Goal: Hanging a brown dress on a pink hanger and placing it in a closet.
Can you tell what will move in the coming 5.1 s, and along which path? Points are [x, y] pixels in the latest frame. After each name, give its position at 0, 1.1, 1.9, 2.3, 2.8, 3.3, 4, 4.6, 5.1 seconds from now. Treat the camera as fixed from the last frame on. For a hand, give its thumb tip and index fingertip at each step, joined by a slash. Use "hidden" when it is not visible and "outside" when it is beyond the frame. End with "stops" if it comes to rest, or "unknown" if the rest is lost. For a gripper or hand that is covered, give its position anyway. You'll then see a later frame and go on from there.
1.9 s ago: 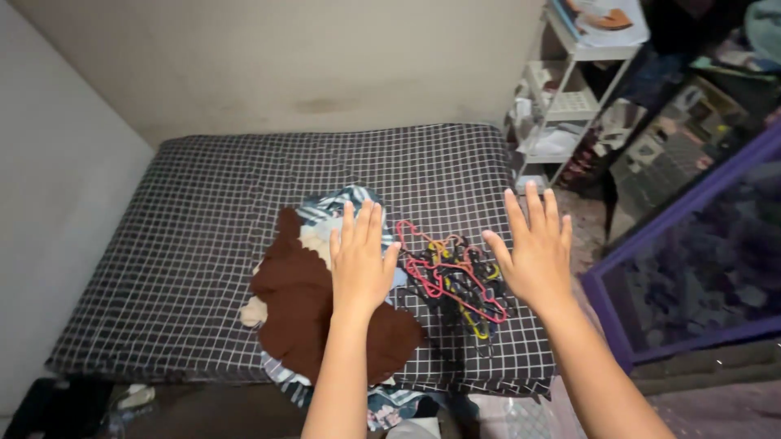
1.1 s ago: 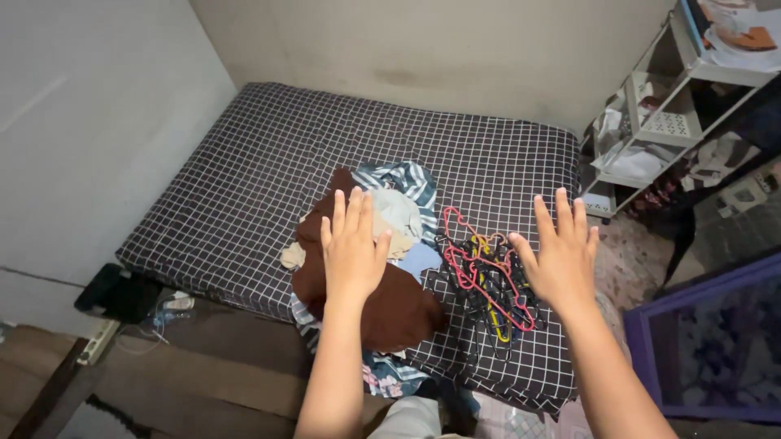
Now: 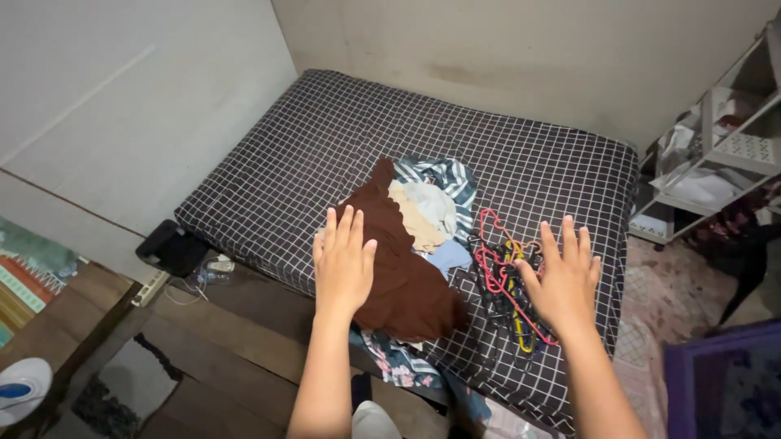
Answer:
brown dress: [397, 271] [397, 271] [397, 271] [388, 265] [386, 269] [387, 255] [379, 225] [379, 184] [402, 179]
left hand: [373, 241]/[358, 213] [325, 181]/[321, 162] [355, 186]/[352, 168] [362, 187]/[364, 174] [356, 200]/[358, 190] [356, 187]/[360, 183] [343, 107]/[354, 108] [292, 0]/[309, 1] [275, 2]/outside
right hand: [520, 263]/[546, 223] [417, 224]/[439, 196] [415, 204]/[429, 182] [421, 227]/[424, 226] [398, 241]/[403, 242] [356, 203]/[355, 190] [361, 163]/[363, 141] [377, 171]/[374, 154] [479, 99]/[479, 97]

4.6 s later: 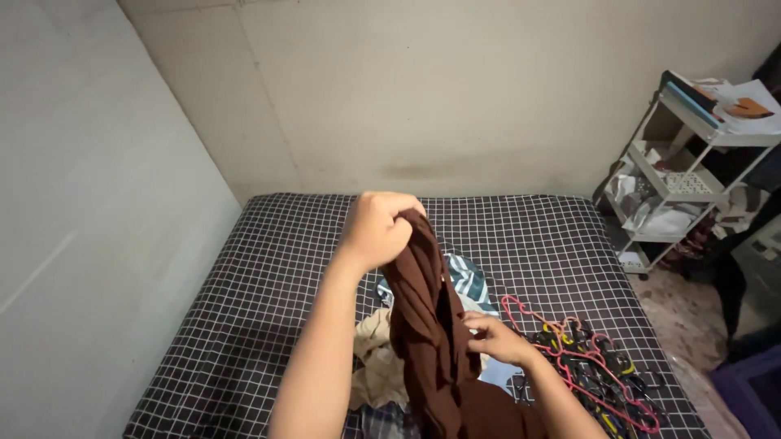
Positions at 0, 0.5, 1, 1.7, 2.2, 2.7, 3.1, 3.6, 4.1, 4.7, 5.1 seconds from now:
brown dress: [433, 341] [465, 331] [487, 306] [496, 287] [487, 255] [479, 269] [486, 279] [480, 290] [479, 299] [471, 312] [481, 322]
left hand: [401, 221]/[422, 217] [351, 216]/[367, 206] [357, 171]/[366, 162] [390, 122]/[382, 124] [394, 121]/[384, 127] [373, 137]/[369, 147] [376, 149]/[380, 148] [358, 175]/[365, 169] [358, 184]/[364, 181] [352, 194]/[358, 194] [355, 208]/[362, 205]
right hand: [468, 347]/[455, 327] [581, 250]/[578, 247] [626, 188]/[630, 181] [671, 112]/[667, 112] [614, 114]/[612, 117] [612, 118]/[610, 120] [630, 125]/[626, 127] [630, 146]/[629, 148] [634, 155]/[635, 157] [627, 177]/[627, 182] [641, 195]/[642, 198]

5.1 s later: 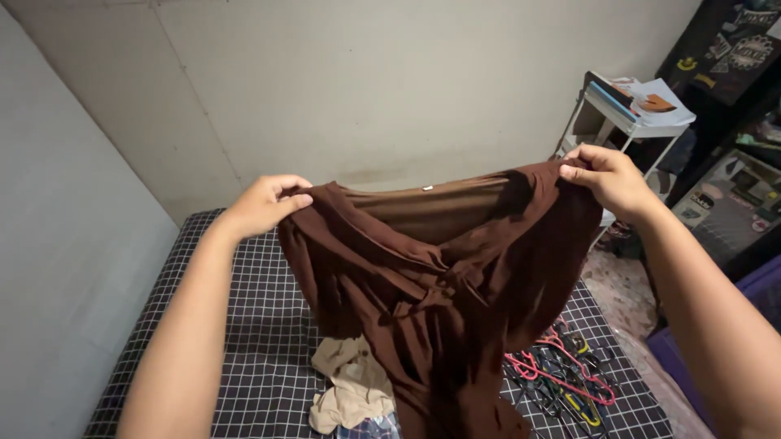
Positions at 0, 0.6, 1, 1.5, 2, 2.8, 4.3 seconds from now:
brown dress: [439, 299] [448, 288] [456, 281] [468, 278] [469, 288] [458, 290] [494, 331]
left hand: [310, 199]/[316, 196] [312, 202]/[313, 197] [319, 193]/[322, 195] [337, 187]/[343, 189] [333, 194]/[336, 198] [358, 173]/[339, 202] [507, 257]/[500, 210]
right hand: [562, 169]/[564, 172] [553, 155]/[555, 157] [554, 145]/[554, 147] [553, 123]/[548, 132] [542, 135]/[537, 144] [563, 155]/[555, 162] [524, 247]/[530, 240]

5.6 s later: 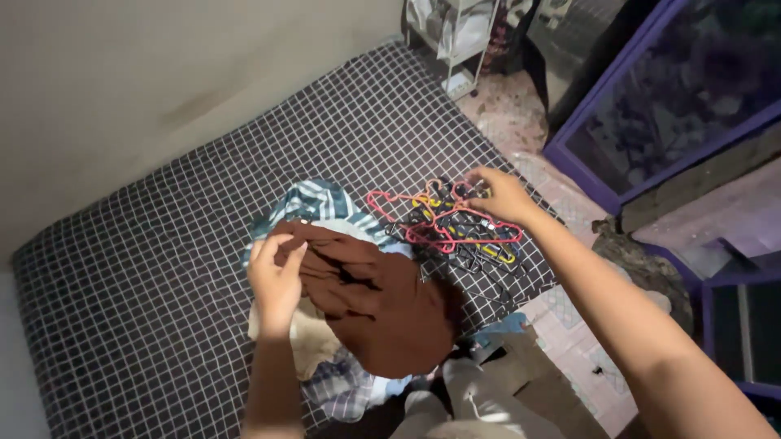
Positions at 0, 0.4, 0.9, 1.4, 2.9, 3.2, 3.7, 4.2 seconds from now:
brown dress: [372, 299] [367, 266] [362, 248] [358, 256] [302, 325] [289, 322] [280, 318] [290, 313]
pink hanger: [464, 227] [464, 227] [459, 220] [454, 213] [349, 109] [334, 110] stops
left hand: [302, 245]/[293, 238] [305, 246]/[294, 241] [309, 239]/[299, 235] [305, 244]/[295, 242] [193, 224]/[173, 216] [153, 220]/[152, 214] [152, 215]/[146, 209] [183, 216]/[169, 206]
right hand: [469, 204]/[467, 179] [466, 235]/[467, 197] [472, 245]/[466, 209] [467, 241]/[463, 206] [410, 156]/[378, 85] [394, 157]/[357, 89] [396, 161]/[365, 93] [397, 163]/[365, 90]

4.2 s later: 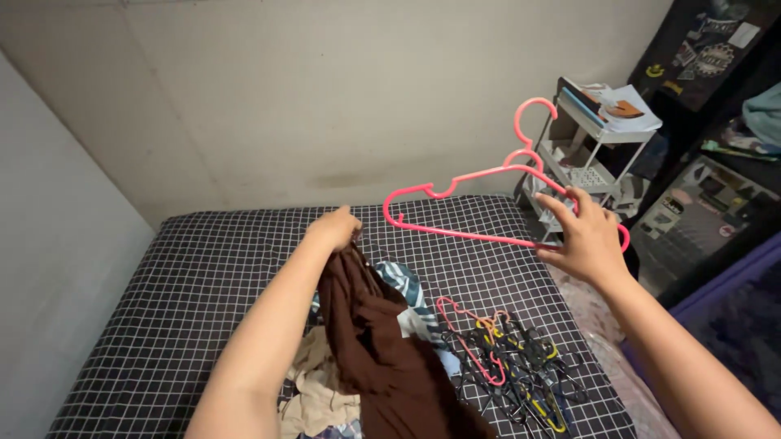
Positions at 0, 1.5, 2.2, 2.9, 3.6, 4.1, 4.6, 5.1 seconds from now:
brown dress: [384, 348] [400, 372] [404, 365] [408, 371] [418, 365] [402, 339] [396, 336] [377, 342]
pink hanger: [508, 202] [505, 237] [495, 238] [459, 247] [435, 254] [461, 236] [458, 238] [470, 252]
left hand: [356, 234]/[349, 225] [335, 236]/[336, 225] [338, 257]/[339, 222] [359, 252]/[344, 225] [386, 250]/[382, 224] [334, 225]/[323, 212] [296, 224]/[295, 226] [295, 218]/[293, 224]
right hand: [539, 256]/[540, 196] [540, 289]/[539, 230] [520, 291]/[521, 234] [492, 294]/[484, 251] [461, 303]/[465, 257] [486, 279]/[511, 255] [483, 280]/[519, 258] [492, 290]/[539, 282]

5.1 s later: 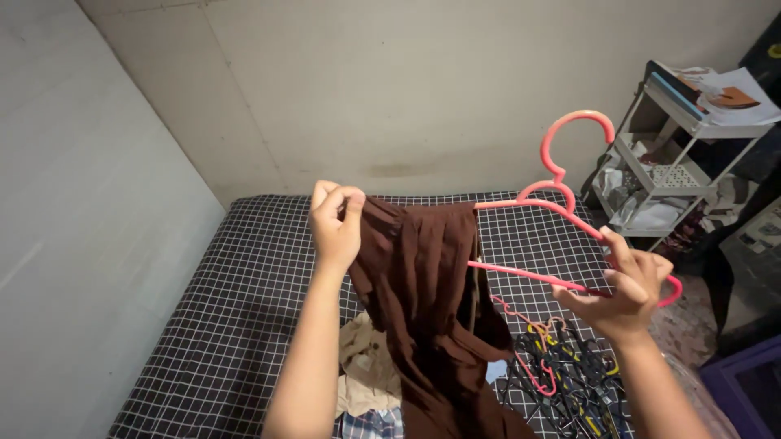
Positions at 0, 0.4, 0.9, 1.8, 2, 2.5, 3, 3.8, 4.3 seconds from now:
brown dress: [433, 317] [447, 316] [441, 326] [431, 327] [424, 322] [418, 323] [418, 322] [435, 326] [437, 327]
pink hanger: [535, 238] [536, 240] [523, 255] [530, 268] [530, 267] [535, 265] [527, 260] [512, 249] [494, 246]
left hand: [363, 192]/[360, 198] [399, 231]/[393, 218] [413, 245]/[417, 233] [407, 244]/[410, 235] [397, 240]/[399, 230] [402, 234]/[402, 224] [386, 240]/[388, 225] [413, 222]/[409, 224] [445, 221]/[428, 227]
right hand: [555, 279]/[610, 274] [552, 285]/[610, 273] [545, 296]/[592, 281] [550, 302]/[590, 290] [548, 303]/[588, 290] [547, 300]/[584, 284] [542, 296]/[586, 284] [534, 293]/[567, 273] [522, 285]/[558, 277]

